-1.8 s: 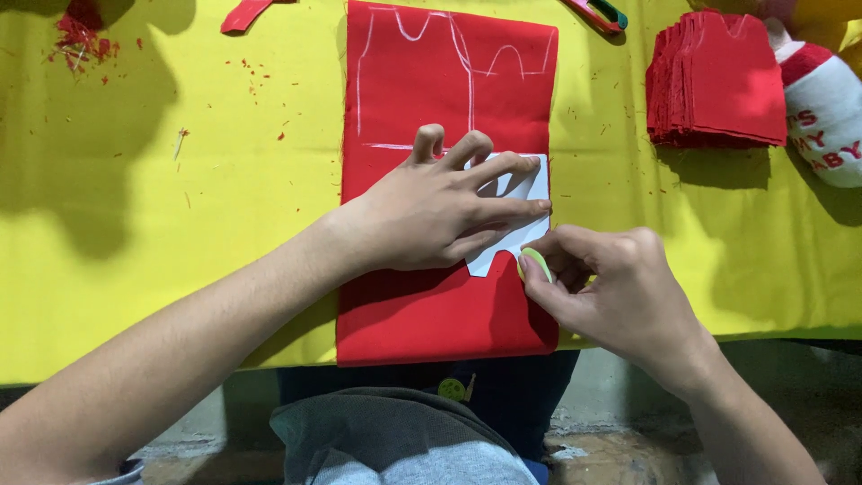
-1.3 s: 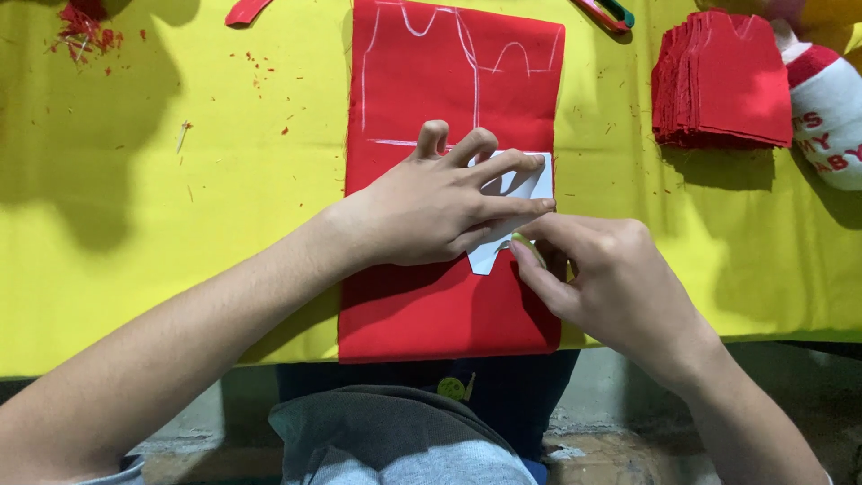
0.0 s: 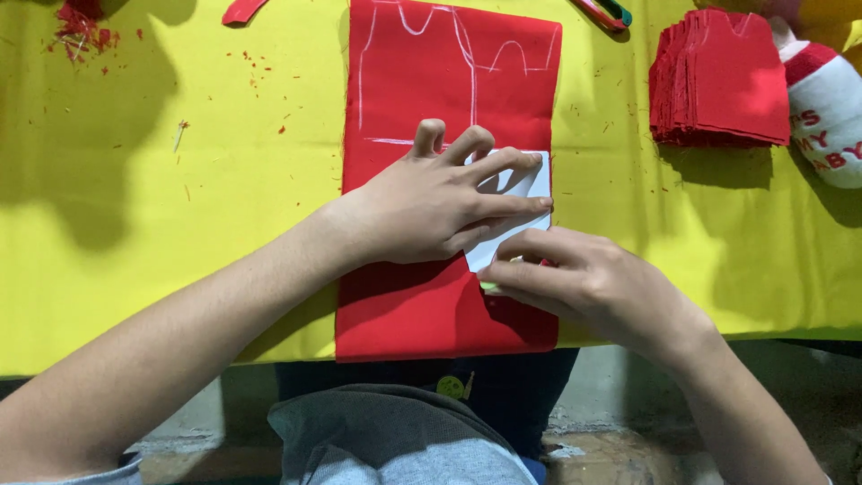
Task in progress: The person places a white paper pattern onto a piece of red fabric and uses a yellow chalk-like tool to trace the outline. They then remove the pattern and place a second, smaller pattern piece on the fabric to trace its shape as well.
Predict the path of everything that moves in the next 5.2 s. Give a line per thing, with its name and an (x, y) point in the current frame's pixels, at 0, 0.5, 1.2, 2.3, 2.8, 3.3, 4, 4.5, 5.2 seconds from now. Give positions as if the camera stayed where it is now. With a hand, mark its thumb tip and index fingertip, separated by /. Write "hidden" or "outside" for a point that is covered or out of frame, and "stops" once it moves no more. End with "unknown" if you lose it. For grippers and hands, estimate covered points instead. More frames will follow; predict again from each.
yellow tailor's chalk: (492, 286) (494, 270) (465, 273) (529, 234) (472, 273) (487, 254) (538, 212) (549, 203) (536, 191)
white paper pattern: (509, 210) (510, 210) (509, 212) (510, 209) (511, 208) (509, 207) (497, 193) stops
left hand: (512, 233)/(546, 207) (509, 230)/(548, 205) (511, 233)/(545, 209) (503, 225)/(513, 206) (501, 225)/(512, 208) (508, 224)/(513, 213) (497, 250)/(507, 212) (583, 304)/(543, 234) (611, 322)/(537, 233)
right hand: (511, 286)/(494, 275) (509, 281)/(500, 268) (478, 281)/(472, 274) (534, 243)/(537, 233) (488, 280)/(481, 270) (496, 264)/(495, 256) (544, 219)/(551, 210) (553, 198)/(557, 198) (539, 189)/(543, 185)

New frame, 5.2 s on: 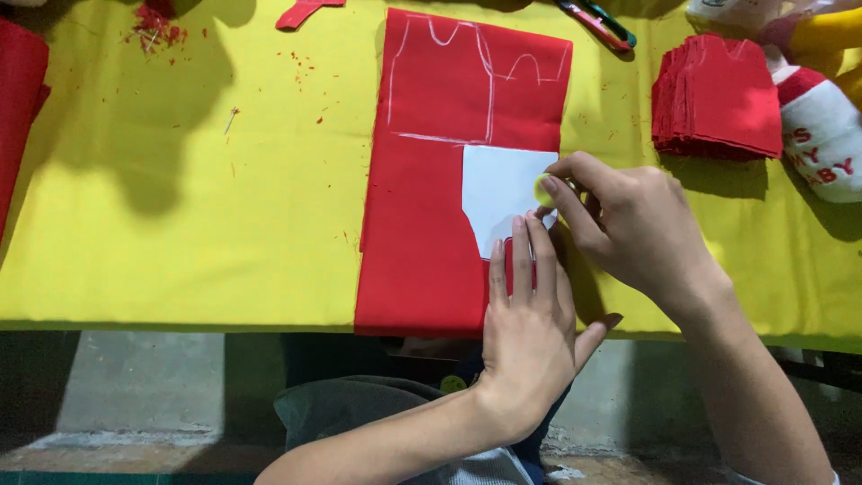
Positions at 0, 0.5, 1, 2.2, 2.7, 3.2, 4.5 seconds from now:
yellow tailor's chalk: (545, 190) (496, 236) (489, 241) (476, 181) (498, 188) (500, 180) (464, 194)
white paper pattern: (509, 197) (510, 187) (514, 181) (500, 202) (501, 202) (502, 201) (483, 177)
left hand: (611, 319)/(545, 230) (605, 319)/(540, 264) (608, 316)/(532, 264) (616, 320)/(548, 232) (615, 322)/(551, 244) (555, 302)/(506, 222) (560, 309)/(498, 237)
right hand: (548, 188)/(552, 185) (481, 237)/(468, 202) (482, 243)/(477, 225) (468, 168)/(479, 147) (496, 184)/(510, 179) (498, 171)/(510, 166) (452, 200)/(459, 178)

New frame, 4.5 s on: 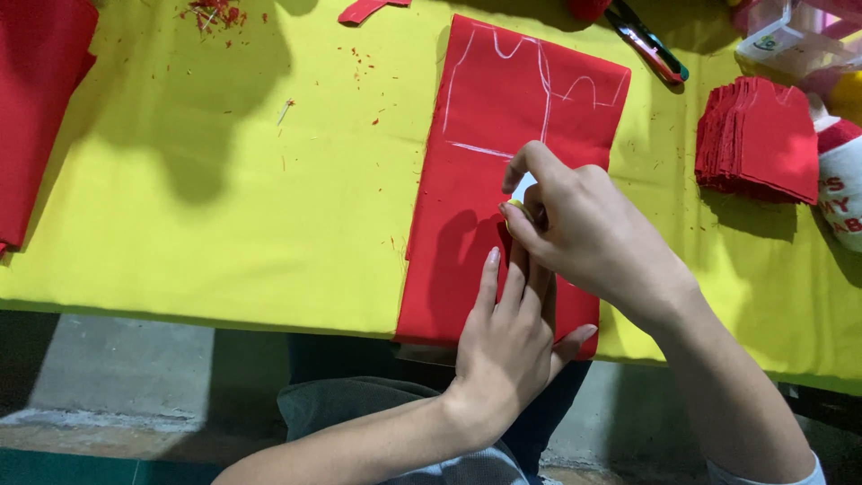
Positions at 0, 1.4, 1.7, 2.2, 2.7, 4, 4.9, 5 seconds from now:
yellow tailor's chalk: (517, 209) hidden (513, 230) hidden hidden (543, 175) (590, 116) (599, 119)
white paper pattern: (527, 191) (551, 218) (552, 219) (552, 219) (553, 226) (554, 216) stops
left hand: (594, 330)/(535, 252) (590, 328)/(537, 262) (594, 328)/(544, 248) (595, 330)/(542, 253) (587, 332)/(541, 253) (587, 299)/(535, 258) (592, 309)/(551, 229) (593, 304)/(555, 229)
right hand: (504, 213)/(514, 192) (519, 192)/(519, 176) (513, 204)/(518, 189) (514, 193)/(517, 182) (514, 159)/(519, 144) (552, 154)/(556, 145) (594, 101)/(596, 95) (608, 99)/(604, 105)

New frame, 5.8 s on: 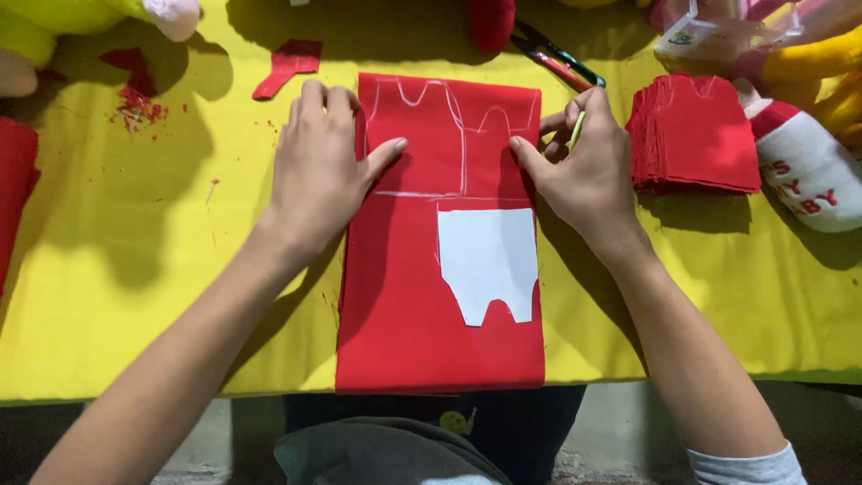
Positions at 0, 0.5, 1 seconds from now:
left hand: (402, 143)/(351, 119) (373, 123)/(344, 128) (369, 115)/(343, 90)

